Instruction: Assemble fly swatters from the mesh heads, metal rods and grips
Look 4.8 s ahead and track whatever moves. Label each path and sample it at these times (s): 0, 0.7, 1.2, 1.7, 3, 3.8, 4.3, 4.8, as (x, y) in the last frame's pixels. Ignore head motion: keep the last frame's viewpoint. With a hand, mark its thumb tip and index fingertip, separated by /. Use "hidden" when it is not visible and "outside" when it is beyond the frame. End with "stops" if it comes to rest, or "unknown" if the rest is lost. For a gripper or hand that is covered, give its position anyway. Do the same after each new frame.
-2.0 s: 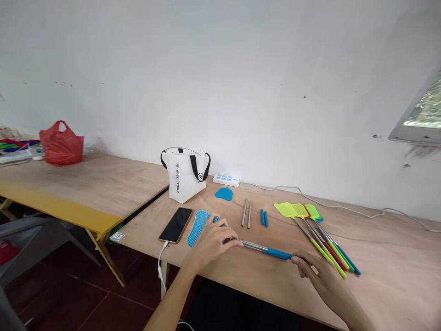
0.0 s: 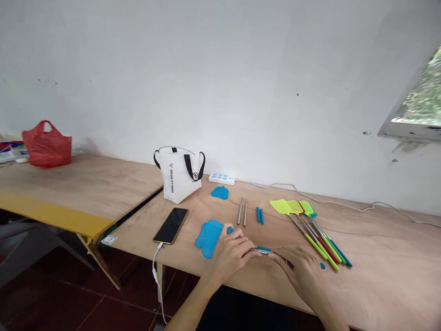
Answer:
blue telescopic fly swatter: (254, 250) (241, 232) stops
blue telescopic fly swatter: (245, 245) (245, 245) (242, 245) (242, 243) (253, 241) (241, 250) (259, 241) (254, 240)
left hand: (260, 250)/(254, 253) (239, 238)/(239, 231) (229, 245)/(230, 242) (238, 243)/(230, 249) (236, 238)/(230, 242) (243, 251)/(236, 253) (233, 240)/(228, 245) (224, 235)/(221, 241)
right hand: (272, 256)/(268, 256) (277, 244)/(272, 241) (264, 251)/(261, 249) (268, 253)/(262, 249) (304, 255)/(305, 253) (258, 255)/(263, 264) (311, 253)/(310, 251) (314, 251)/(313, 250)

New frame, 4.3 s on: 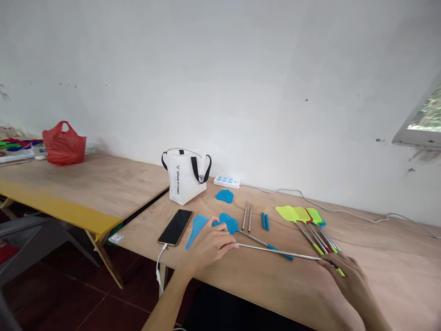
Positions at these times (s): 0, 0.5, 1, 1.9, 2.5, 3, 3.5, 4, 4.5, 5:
blue telescopic fly swatter: (265, 249) (260, 247) (255, 253) (255, 259) (257, 247) (255, 252) (247, 255) (244, 246) stops
left hand: (239, 246)/(233, 251) (229, 240)/(225, 246) (245, 248)/(239, 252) (254, 262)/(248, 261) (233, 242)/(229, 245) (241, 248)/(238, 252) (246, 256)/(240, 259) (239, 245)/(242, 237) (231, 241)/(238, 235) (232, 237)/(237, 232)
right hand: (320, 264)/(318, 262) (323, 263)/(322, 262) (294, 262)/(297, 272) (268, 266)/(271, 272) (305, 259)/(305, 269) (286, 264)/(285, 270) (264, 265)/(263, 267) (268, 258)/(265, 252) (275, 259)/(262, 248) (280, 258)/(277, 246)

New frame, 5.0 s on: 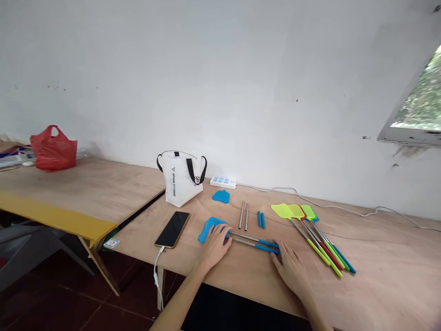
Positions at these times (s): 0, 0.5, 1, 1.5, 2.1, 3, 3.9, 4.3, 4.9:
blue telescopic fly swatter: (243, 236) (244, 237) (244, 237) (244, 237) (244, 237) (244, 237) (244, 243) (242, 243) (295, 229)
blue telescopic fly swatter: (241, 242) (243, 243) (243, 243) (243, 243) (243, 243) (243, 243) (243, 246) (241, 247) (292, 231)
left hand: (229, 237)/(233, 231) (207, 227)/(209, 224) (208, 227)/(207, 227) (209, 229)/(210, 226) (210, 229)/(211, 225) (211, 229)/(211, 225) (210, 228)/(211, 226) (211, 226)/(210, 226) (210, 223)/(211, 224)
right hand: (276, 255)/(273, 243) (285, 255)/(282, 249) (283, 254)/(282, 253) (286, 253)/(282, 252) (287, 254)/(282, 250) (283, 253)/(280, 251) (273, 258)/(271, 259) (273, 259)/(267, 256) (308, 251)/(308, 245)

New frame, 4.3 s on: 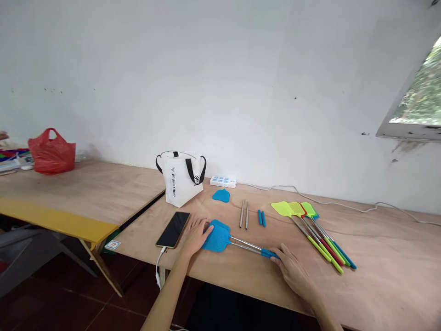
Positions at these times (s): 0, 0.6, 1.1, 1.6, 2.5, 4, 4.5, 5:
blue telescopic fly swatter: (243, 242) (296, 227) (296, 228) (297, 229) (302, 229) (308, 226) (305, 229) (305, 229)
blue telescopic fly swatter: (243, 246) (293, 229) (291, 229) (293, 230) (299, 230) (305, 227) (300, 231) (300, 231)
left hand: (212, 225)/(211, 225) (211, 222)/(211, 223) (213, 225)/(213, 228) (213, 227)/(213, 228) (212, 227)/(213, 228) (212, 228)/(213, 228) (212, 229)/(213, 228) (220, 226)/(220, 223)
right hand: (275, 257)/(268, 254) (308, 248)/(308, 242) (310, 251)/(312, 245) (315, 250)/(321, 244) (319, 252)/(326, 248) (304, 223)/(312, 222) (268, 223)/(267, 216) (258, 225)/(256, 221)

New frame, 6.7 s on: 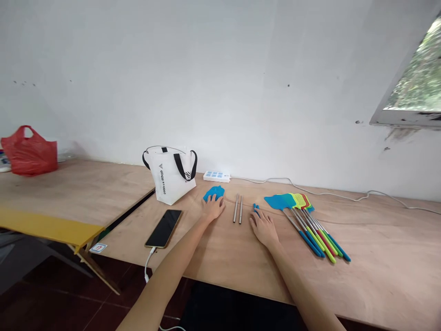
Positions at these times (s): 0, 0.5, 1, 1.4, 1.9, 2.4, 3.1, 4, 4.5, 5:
blue mesh head: (213, 194) (217, 195) (208, 208) (206, 210) (195, 215) stops
blue mesh head: (217, 190) (221, 194) (215, 201) (214, 201) (212, 205) stops
metal rod: (236, 208) (236, 208) (236, 208) (236, 208) (239, 225) (217, 239) (222, 240) (224, 248) (229, 248) (224, 247)
metal rod: (241, 209) (241, 209) (241, 209) (241, 209) (242, 225) (225, 239) (224, 243) stops
blue grip: (255, 207) (255, 207) (255, 207) (254, 208) (260, 209) (258, 217) (253, 246) (249, 254) (251, 254) (245, 248)
blue grip: (258, 207) (258, 207) (258, 207) (256, 208) (262, 209) (260, 218) (251, 234) stops
left hand: (223, 203)/(223, 199) (224, 201)/(221, 192) (223, 206)/(221, 203) (225, 206)/(228, 198) (245, 235)/(249, 235) (234, 241)/(236, 239) (236, 243)/(237, 243) (242, 253)/(241, 252) (243, 251)/(242, 249) (237, 246)/(229, 244)
right hand: (252, 219)/(250, 216) (252, 219)/(250, 215) (252, 220)/(250, 216) (252, 220)/(251, 214) (266, 221)/(259, 214) (265, 223)/(259, 216) (260, 246)/(259, 246) (252, 253)/(249, 253) (249, 253)/(247, 253) (252, 249)/(252, 243)

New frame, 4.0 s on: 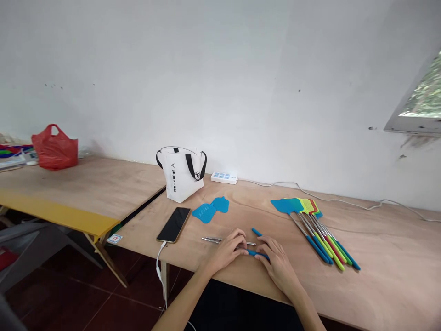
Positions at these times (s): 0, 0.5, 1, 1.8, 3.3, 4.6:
metal rod: (231, 247) (236, 248) (231, 247) (229, 245) (235, 250) (242, 242)
metal rod: (233, 242) (233, 242) (233, 242) (231, 241) (234, 247) (241, 237)
blue grip: (256, 254) (258, 254) (251, 249) (251, 246) (250, 251) (260, 247)
blue grip: (258, 234) (258, 234) (258, 234) (262, 244) (249, 247) (259, 240)
left hand: (248, 254)/(247, 252) (250, 251)/(249, 249) (243, 246)/(235, 244) (243, 244)/(236, 245) (235, 255)/(241, 251) (235, 240)/(238, 239)
right hand: (258, 254)/(255, 254) (256, 254)/(253, 254) (258, 251)/(258, 245) (271, 248)/(266, 244) (258, 252)/(254, 249) (267, 251)/(260, 247)

